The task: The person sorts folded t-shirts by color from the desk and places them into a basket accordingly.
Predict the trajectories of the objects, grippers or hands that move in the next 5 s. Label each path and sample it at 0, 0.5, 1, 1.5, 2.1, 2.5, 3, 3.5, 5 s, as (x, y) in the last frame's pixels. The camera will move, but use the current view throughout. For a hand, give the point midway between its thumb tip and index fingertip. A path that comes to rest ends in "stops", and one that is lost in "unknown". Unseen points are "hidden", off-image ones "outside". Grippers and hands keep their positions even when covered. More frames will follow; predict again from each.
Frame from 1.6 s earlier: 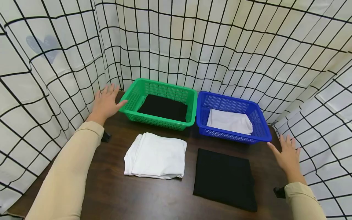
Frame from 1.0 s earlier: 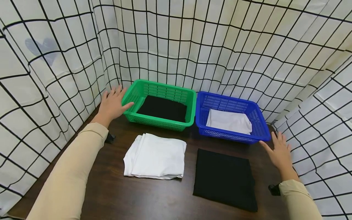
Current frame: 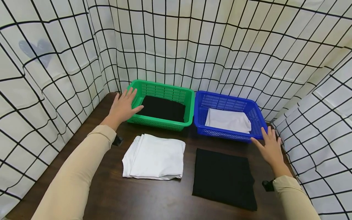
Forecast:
left hand: (133, 98) (142, 100) (147, 101) unknown
right hand: (250, 132) (247, 132) (241, 132) (238, 132) (236, 132) unknown

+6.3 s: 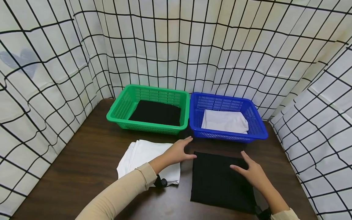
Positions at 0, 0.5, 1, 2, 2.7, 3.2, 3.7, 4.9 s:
left hand: (188, 146) (189, 150) (188, 155) (190, 159) (190, 159) (190, 159) (191, 162) (194, 160)
right hand: (229, 158) (232, 162) (235, 164) (240, 165) (239, 168) stops

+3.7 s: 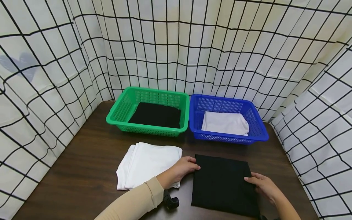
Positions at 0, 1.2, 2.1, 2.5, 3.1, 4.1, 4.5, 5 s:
folded black t-shirt: (224, 185) (224, 183) (209, 164) (201, 155) (195, 142) (185, 122) (181, 114) (172, 107)
left hand: (192, 164) (194, 163) (177, 144) (171, 136) (163, 123) (157, 105) (155, 99) (150, 92)
right hand: (238, 173) (238, 172) (227, 153) (219, 144) (215, 133) (204, 115) (198, 108) (191, 102)

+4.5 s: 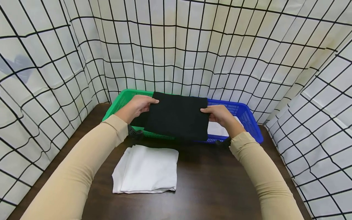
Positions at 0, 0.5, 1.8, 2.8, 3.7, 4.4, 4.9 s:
folded black t-shirt: (177, 116) (169, 109) (155, 106) (153, 112) (152, 115) stops
left hand: (151, 101) (146, 94) (130, 90) (128, 100) (129, 104) (123, 106) (124, 107)
right hand: (195, 110) (188, 104) (171, 100) (168, 109) (168, 110) (173, 108) (175, 112)

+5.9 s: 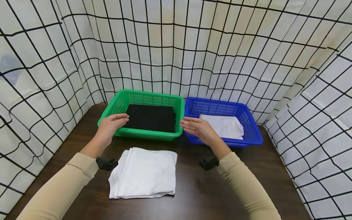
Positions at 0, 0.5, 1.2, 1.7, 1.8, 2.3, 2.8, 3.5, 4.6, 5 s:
left hand: (121, 116) (120, 125) (116, 137) (114, 142) (115, 142) (116, 147) (114, 156) (113, 160) (121, 166) (121, 166)
right hand: (178, 120) (178, 133) (180, 145) (179, 156) (179, 157) (176, 162) (174, 166) (169, 169) (162, 172) (160, 172)

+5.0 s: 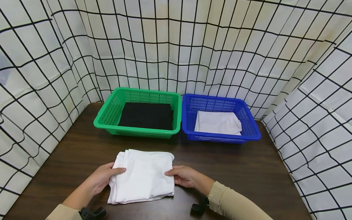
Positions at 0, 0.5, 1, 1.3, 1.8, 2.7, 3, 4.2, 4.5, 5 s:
folded white t-shirt: (143, 176) (145, 177) (146, 171) (150, 165) (158, 155) (176, 134) (183, 126) (198, 107) (200, 103) (203, 101)
left hand: (119, 165) (120, 166) (121, 160) (123, 155) (132, 144) (151, 122) (158, 114) (172, 96) (175, 93) (177, 91)
right hand: (157, 170) (159, 170) (163, 165) (167, 159) (177, 151) (193, 134) (199, 125) (212, 105) (214, 102) (217, 100)

